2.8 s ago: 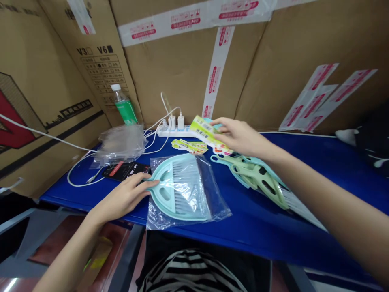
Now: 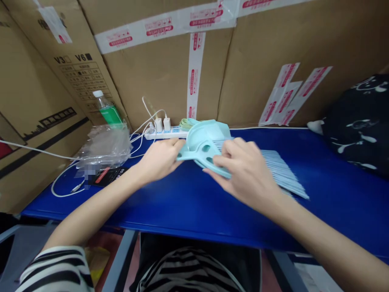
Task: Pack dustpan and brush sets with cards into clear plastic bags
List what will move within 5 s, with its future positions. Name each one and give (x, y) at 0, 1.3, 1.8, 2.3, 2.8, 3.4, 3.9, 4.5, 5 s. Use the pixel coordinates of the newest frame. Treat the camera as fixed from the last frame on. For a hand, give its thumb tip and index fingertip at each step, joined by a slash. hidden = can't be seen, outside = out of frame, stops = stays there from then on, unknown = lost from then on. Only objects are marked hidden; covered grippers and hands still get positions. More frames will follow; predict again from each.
light blue dustpan: (204, 140) (218, 132) (226, 135) stops
light blue hand brush: (220, 158) (275, 174) stops
yellow-green printed card: (162, 146) (162, 146) (182, 148) (176, 148) stops
left hand: (183, 154)/(184, 146) (197, 130)/(203, 128) (171, 154)/(180, 151) (174, 167)/(180, 164) (176, 170)/(180, 169) (178, 174)/(183, 172) (178, 174)/(182, 172) (178, 173)/(179, 173) (187, 188)/(175, 190)

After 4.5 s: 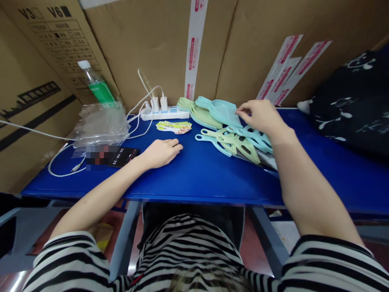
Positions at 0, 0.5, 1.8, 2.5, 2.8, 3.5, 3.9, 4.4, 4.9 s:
left hand: (177, 150)/(177, 151) (186, 163)/(175, 165) (184, 159)/(176, 160) (182, 160)/(177, 158) (181, 159)/(177, 160) (181, 159)/(180, 157) (181, 159)/(179, 157) (181, 160)/(177, 158) (181, 160)/(174, 161)
right hand: (235, 114)/(233, 118) (234, 118)/(242, 119) (193, 146)/(200, 151) (193, 149)/(189, 148) (194, 150)/(190, 150) (193, 149)/(189, 150) (194, 146)/(193, 148) (198, 144)/(197, 147) (200, 144)/(203, 146)

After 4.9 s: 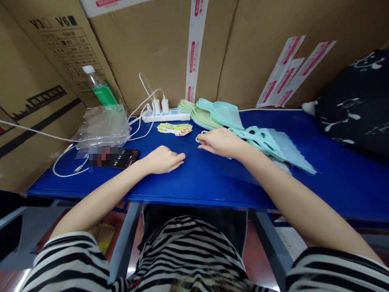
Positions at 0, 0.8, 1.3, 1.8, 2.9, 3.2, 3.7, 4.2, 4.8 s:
light blue dustpan: (225, 114) (232, 114) (229, 116) (209, 110) (185, 168) (187, 178) (189, 179) (194, 181) (195, 181)
light blue hand brush: (272, 144) (272, 144) (275, 151) (270, 150) (205, 162) (191, 169) (188, 173) stops
left hand: (182, 162)/(175, 163) (217, 116)/(222, 116) (223, 116)/(222, 121) (199, 126)/(200, 130) (157, 156)/(163, 157) (153, 156)/(158, 165) (158, 158)/(165, 160) (167, 163)/(170, 167) (167, 165)/(171, 166)
right hand: (200, 146)/(203, 148) (239, 133)/(244, 131) (249, 151)/(249, 138) (244, 145)/(249, 140) (177, 159)/(170, 153) (162, 166)/(159, 162) (175, 168)/(167, 154) (181, 179)/(170, 153) (180, 180)/(169, 155)

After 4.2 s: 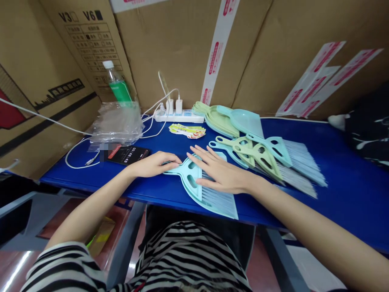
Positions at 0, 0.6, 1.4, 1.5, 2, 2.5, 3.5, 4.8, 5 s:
light blue dustpan: (209, 188) (209, 188) (200, 175) stops
light blue hand brush: (203, 180) (203, 181) (196, 172) stops
yellow-green printed card: (188, 131) (188, 131) (188, 131) (188, 131) (187, 129) (193, 130) (215, 173) (214, 177) (214, 177)
right hand: (194, 184)/(183, 155) (193, 185)/(182, 157) (208, 145)/(198, 145) (212, 137)/(200, 136) (203, 131)/(202, 136) (205, 133)/(205, 140) (213, 176)/(207, 180) (216, 157)/(210, 145) (223, 150)/(214, 145)

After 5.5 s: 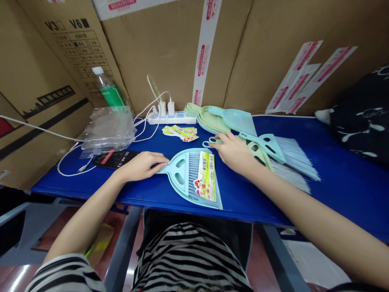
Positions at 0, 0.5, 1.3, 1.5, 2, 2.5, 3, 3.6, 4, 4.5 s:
clear plastic bag: (109, 128) (109, 128) (109, 128) (109, 128) (109, 128) (121, 122) (162, 135) (185, 141) (179, 143) (158, 145)
left hand: (167, 164)/(172, 168) (166, 163)/(172, 167) (165, 157)/(167, 160) (154, 144)/(157, 147) (136, 139)/(138, 139) (149, 142)/(155, 136) (171, 167)/(183, 161) (169, 165)/(183, 170) (170, 167)/(181, 171) (172, 168)/(176, 169)
right hand: (218, 146)/(206, 147) (219, 145)/(210, 146) (206, 153)/(196, 150) (206, 154)/(195, 150) (206, 154)/(195, 150) (206, 154)/(196, 150) (207, 153)/(197, 149) (210, 147)/(208, 116) (211, 147)/(200, 131) (205, 149)/(200, 148)

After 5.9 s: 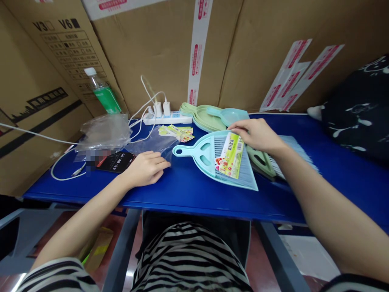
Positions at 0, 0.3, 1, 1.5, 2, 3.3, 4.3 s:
light blue dustpan: (221, 159) (218, 157) (208, 166) (196, 171) (197, 164) (193, 170) (188, 175)
light blue hand brush: (215, 156) (212, 154) (202, 163) (192, 167) (194, 159) (188, 165) (184, 170)
yellow-green printed card: (230, 156) (226, 155) (214, 166) (204, 169) (205, 165) (199, 169) (197, 174)
clear plastic bag: (153, 148) (153, 148) (153, 151) (154, 149) (152, 151) (161, 159) (163, 168)
left hand: (163, 166)/(169, 168) (163, 166)/(169, 168) (163, 161)/(166, 155) (163, 164)/(171, 158) (166, 164)/(172, 159) (140, 152)/(148, 138) (149, 153)/(154, 141)
right hand: (231, 130)/(224, 136) (229, 130)/(222, 136) (218, 137)/(213, 142) (210, 143)/(203, 148) (216, 140)/(210, 144) (211, 144)/(205, 149) (206, 147)/(199, 152)

